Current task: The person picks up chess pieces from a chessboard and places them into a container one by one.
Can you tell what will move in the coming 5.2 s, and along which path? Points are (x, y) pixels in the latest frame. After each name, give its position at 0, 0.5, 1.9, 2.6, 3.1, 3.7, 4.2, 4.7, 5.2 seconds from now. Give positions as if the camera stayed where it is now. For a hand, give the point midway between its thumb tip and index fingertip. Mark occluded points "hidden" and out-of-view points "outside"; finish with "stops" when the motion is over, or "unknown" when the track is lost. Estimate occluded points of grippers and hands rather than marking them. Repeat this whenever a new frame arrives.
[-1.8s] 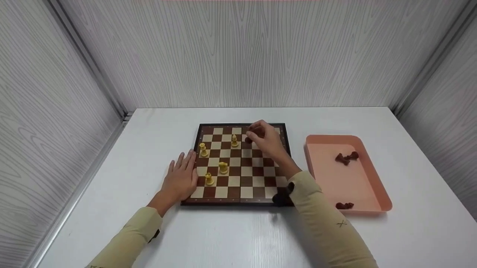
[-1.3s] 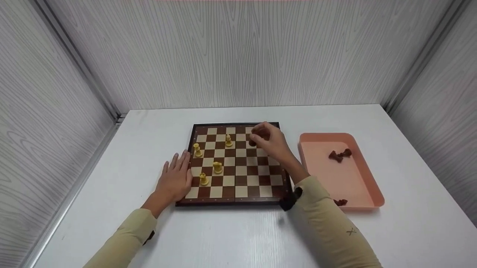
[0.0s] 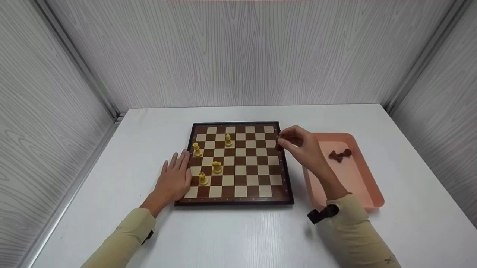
dark brown chess piece: (280, 144) (298, 144) (321, 146) (311, 144) stops
right hand: (277, 135) (295, 136) (316, 136) (320, 137) (316, 137) (301, 136) (286, 135) (274, 134) (261, 134)

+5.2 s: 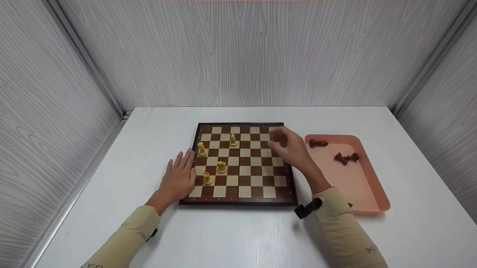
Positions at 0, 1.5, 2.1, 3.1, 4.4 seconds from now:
right hand: (266, 134) (238, 130) (232, 132) stops

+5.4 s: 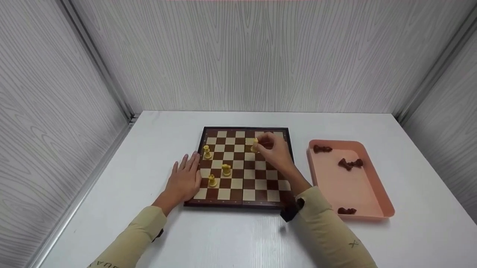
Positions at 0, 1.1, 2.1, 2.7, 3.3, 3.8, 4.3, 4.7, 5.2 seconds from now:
yellow chess bishop: (255, 145) (288, 145) (327, 140) (332, 146) (333, 155) (345, 169) stops
right hand: (252, 139) (286, 141) (325, 135) (330, 141) (331, 150) (334, 147) (328, 144) (324, 143) (313, 143)

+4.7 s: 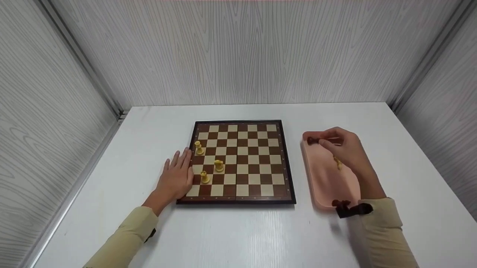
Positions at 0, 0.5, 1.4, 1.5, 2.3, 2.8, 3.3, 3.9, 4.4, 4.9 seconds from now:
right hand: (317, 136) (306, 136) (263, 137) (258, 136) (232, 135) (213, 140) (201, 141) (196, 140) stops

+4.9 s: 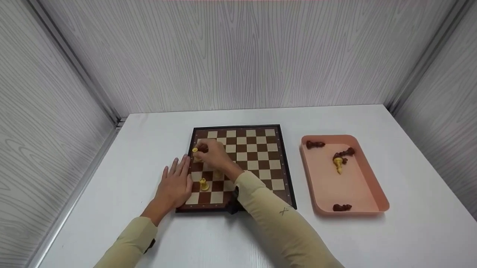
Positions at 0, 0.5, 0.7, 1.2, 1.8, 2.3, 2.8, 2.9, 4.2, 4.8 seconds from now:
yellow chess rook: (196, 155) (192, 149) (194, 148) (203, 150) (227, 151) (241, 154) (263, 153) (267, 154) (312, 144) (330, 143)
right hand: (191, 148) (186, 143) (190, 142) (199, 142) (222, 144) (237, 146) (260, 145) (264, 146) (309, 137) (325, 136)

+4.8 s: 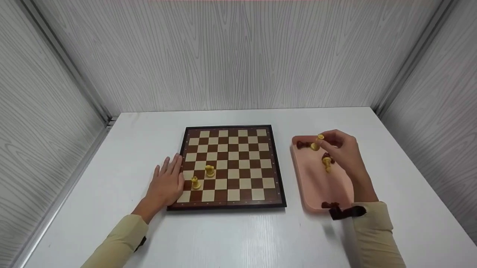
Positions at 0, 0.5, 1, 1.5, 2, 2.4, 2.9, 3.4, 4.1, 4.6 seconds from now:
yellow chess rook: (317, 142) (318, 147) (323, 153) stops
right hand: (314, 135) (315, 139) (317, 139) (313, 138) (302, 138) (288, 140) (270, 142) (254, 144) (230, 149) (216, 154)

